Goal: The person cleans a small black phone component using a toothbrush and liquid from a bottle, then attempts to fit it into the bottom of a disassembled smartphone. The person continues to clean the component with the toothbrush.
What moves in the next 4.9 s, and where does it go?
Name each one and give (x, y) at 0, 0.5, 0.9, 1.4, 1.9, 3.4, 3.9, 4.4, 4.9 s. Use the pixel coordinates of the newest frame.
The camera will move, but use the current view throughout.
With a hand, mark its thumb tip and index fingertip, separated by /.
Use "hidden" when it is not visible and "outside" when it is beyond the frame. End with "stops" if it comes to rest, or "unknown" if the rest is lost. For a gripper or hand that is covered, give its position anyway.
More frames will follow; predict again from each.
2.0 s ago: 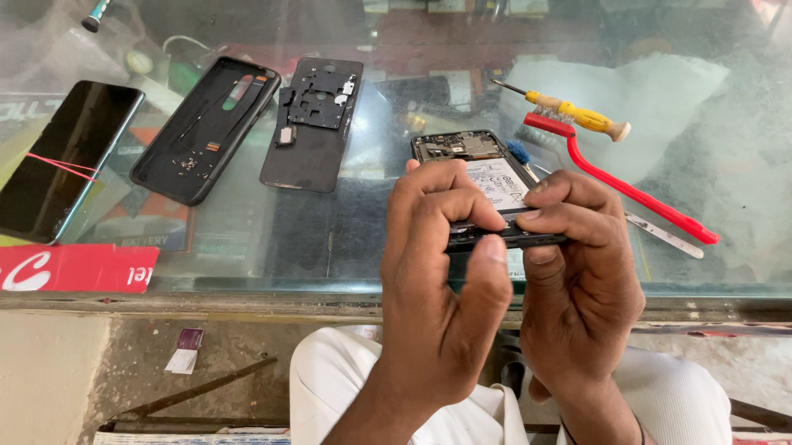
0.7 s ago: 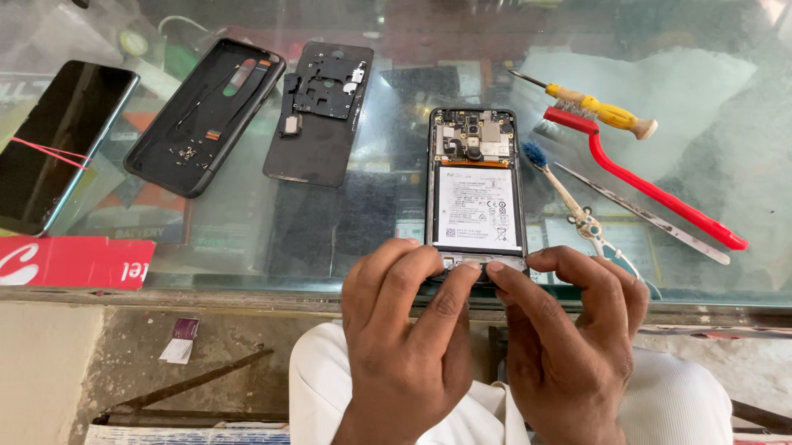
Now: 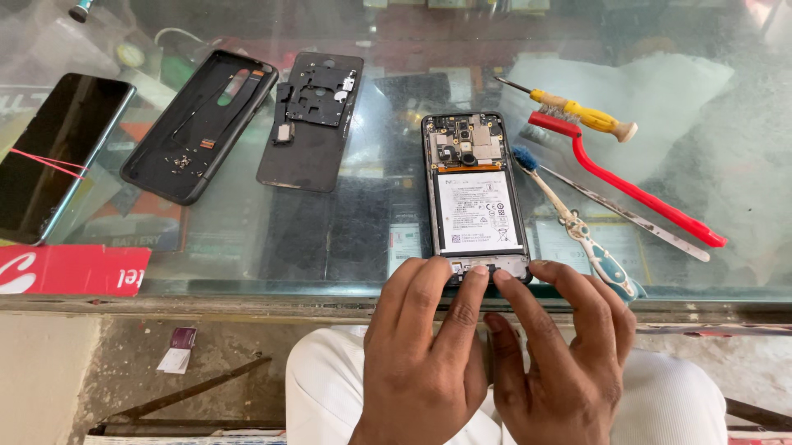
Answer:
small black phone component: (283, 114) (283, 114) (283, 114) (283, 114) (283, 114) (284, 139) (304, 150) (503, 344) (519, 351)
left hand: (462, 321)/(475, 266) (463, 323)/(474, 271) (471, 316)/(465, 276) (479, 301)/(468, 274) (480, 304)/(470, 279) (303, 142)/(283, 140) (294, 205)/(279, 186) (460, 375)/(482, 367) (477, 389)/(502, 374)
right hand: (499, 317)/(505, 274) (487, 317)/(496, 278) (488, 314)/(497, 277) (483, 313)/(497, 279) (484, 324)/(546, 304) (486, 332)/(552, 306) (483, 329)/(549, 299) (527, 382)/(514, 341) (532, 381)/(517, 357)

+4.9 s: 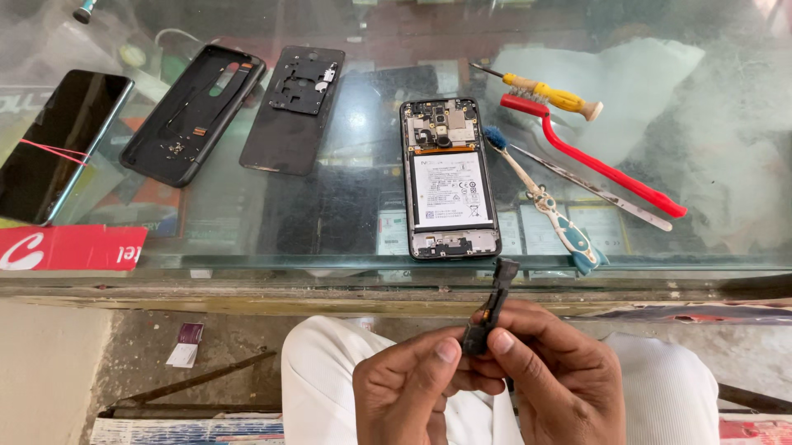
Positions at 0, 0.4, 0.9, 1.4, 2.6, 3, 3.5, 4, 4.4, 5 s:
small black phone component: (490, 309) (492, 317) (403, 327) (380, 361) (338, 163) (336, 171) (334, 185) stops
brown bottle with yellow-green label: outside outside outside outside outside outside (633, 112) (628, 122) (582, 105) (556, 96)
left hand: (450, 344)/(475, 332) (460, 360)/(463, 337) (381, 361)/(374, 344) (346, 368)/(339, 338) (321, 149)/(314, 115) (316, 154)/(311, 122) (318, 164)/(318, 142) (315, 160)/(320, 141) (318, 157)/(319, 135) (315, 155)/(315, 133)
right hand: (506, 340)/(492, 319) (498, 343)/(482, 325) (562, 318)/(566, 299) (560, 293)/(581, 266) outside outside (566, 150)/(645, 46) (619, 146)/(616, 67) (586, 130)/(569, 67) (572, 119)/(542, 63)

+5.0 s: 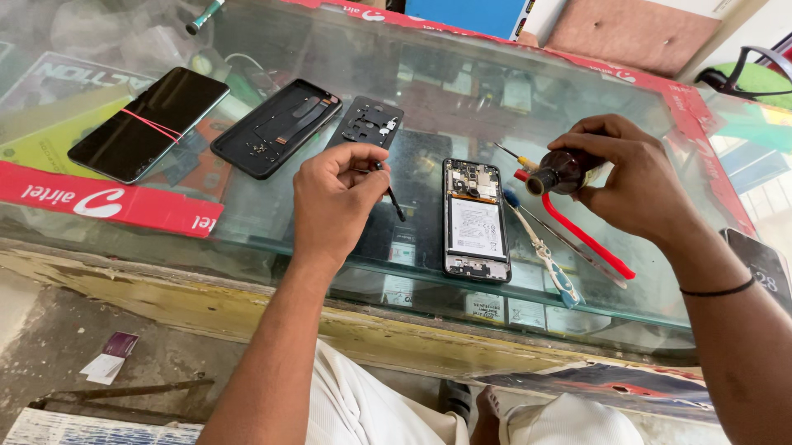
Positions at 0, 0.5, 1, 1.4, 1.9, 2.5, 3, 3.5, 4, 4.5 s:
brown bottle with yellow-green label: (564, 169) (561, 168) (555, 166) (551, 166) (552, 172) (550, 173) (546, 174) (562, 157) (627, 137) (639, 136)
right hand: (566, 191)/(553, 148) (568, 192)/(547, 150) (566, 197)/(541, 148) (571, 193)/(541, 145) (563, 181)/(539, 149) (558, 182)/(537, 150) (555, 179)/(531, 154) (567, 196)/(551, 139) (622, 153)/(637, 121) (645, 180)/(683, 152)

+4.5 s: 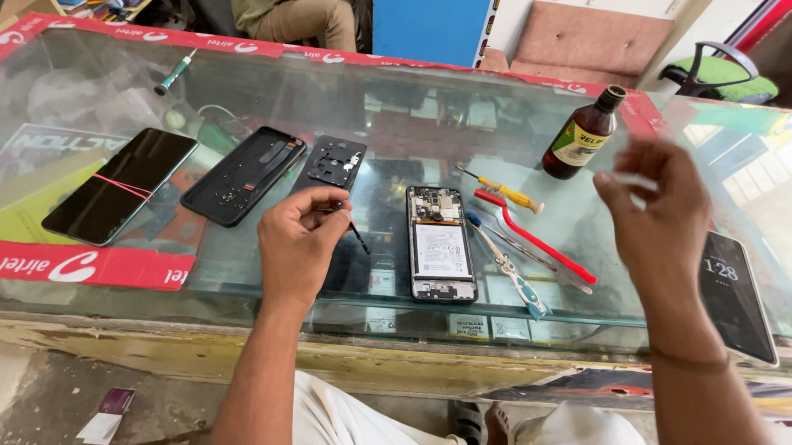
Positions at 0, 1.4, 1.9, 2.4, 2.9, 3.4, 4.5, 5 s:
small black phone component: (355, 230) (422, 322) (453, 344) (440, 361) (436, 364) (438, 332) (450, 358) (448, 366)
white and blue toothbrush: (504, 262) (488, 365) (483, 386) (477, 410) (466, 418) (479, 413) (461, 416) (478, 421)
left hand: (343, 212)/(347, 197) (395, 313)/(404, 285) (426, 341)/(436, 308) (418, 337)/(429, 307) (410, 342)/(422, 315) (416, 324)/(424, 304) (422, 347)/(431, 322) (417, 348)/(424, 322)
right hand: (592, 183)/(622, 153) (513, 396)/(503, 352) (478, 435)/(482, 402) (482, 421)/(496, 412) (478, 435)/(488, 434) (497, 426)/(506, 425) (491, 427)/(506, 409) (490, 442)/(496, 425)

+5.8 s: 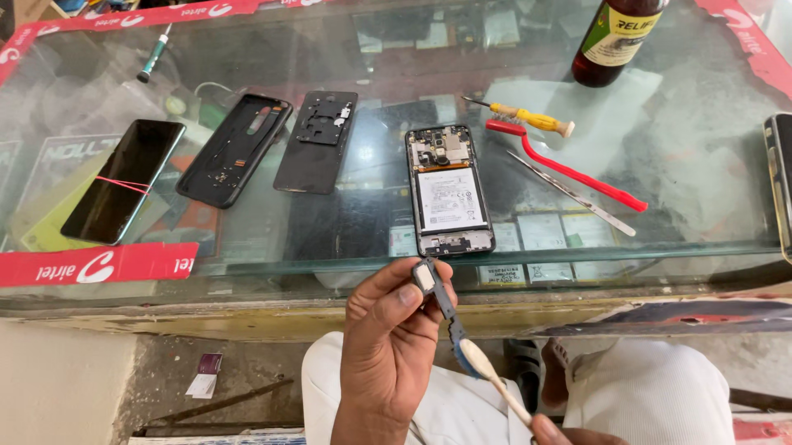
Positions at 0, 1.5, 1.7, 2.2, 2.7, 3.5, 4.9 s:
small black phone component: (443, 302) (463, 319) (468, 328) (471, 319) (479, 308) (475, 308) (433, 280)
white and blue toothbrush: (522, 413) (533, 368) (530, 359) (533, 367) (523, 339) (523, 346) (531, 387)
left hand: (409, 292)/(415, 265) (452, 306)/(445, 276) (456, 311)/(448, 285) (468, 320)/(453, 288) (478, 312)/(459, 270) (475, 304)/(418, 254) (427, 279)/(390, 233)
right hand: (530, 409)/(539, 373) (543, 407)/(546, 371) (551, 392)/(557, 376) (545, 388)/(552, 372) (537, 356)/(546, 353) (537, 384)/(539, 357) (547, 400)/(556, 392)

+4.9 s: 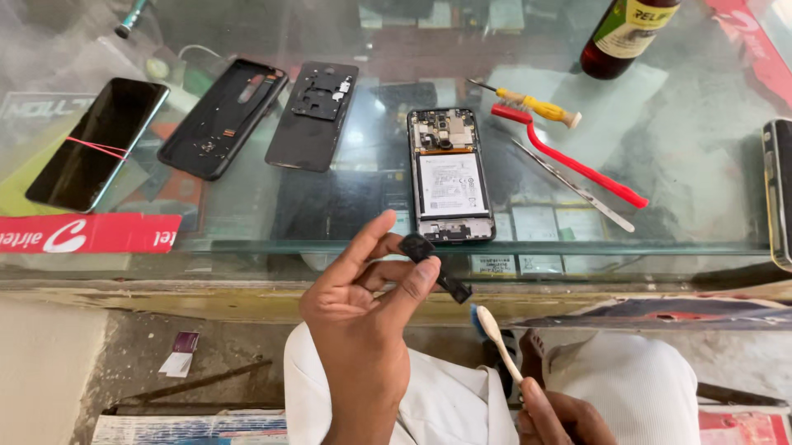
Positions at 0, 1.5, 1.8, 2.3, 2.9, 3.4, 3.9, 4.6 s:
small black phone component: (436, 269) (483, 285) (484, 289) (482, 280) (492, 292) (505, 297) (532, 320) (537, 340)
white and blue toothbrush: (517, 378) (536, 325) (552, 306) (531, 314) (551, 319) (568, 323) (557, 370) (563, 406)
left hand: (429, 268)/(393, 219) (464, 315)/(417, 302) (460, 311)/(415, 298) (460, 312)/(418, 313) (484, 315)/(460, 342) (491, 344)/(490, 360) (513, 384)/(514, 396) (506, 376)/(478, 390)
right hand: (532, 391)/(541, 384) (544, 362)/(550, 333) (553, 354)/(552, 319) (555, 343)/(558, 308) (551, 362)/(554, 329) (562, 368)/(575, 336) (580, 397)/(593, 366) (584, 431)/(601, 403)

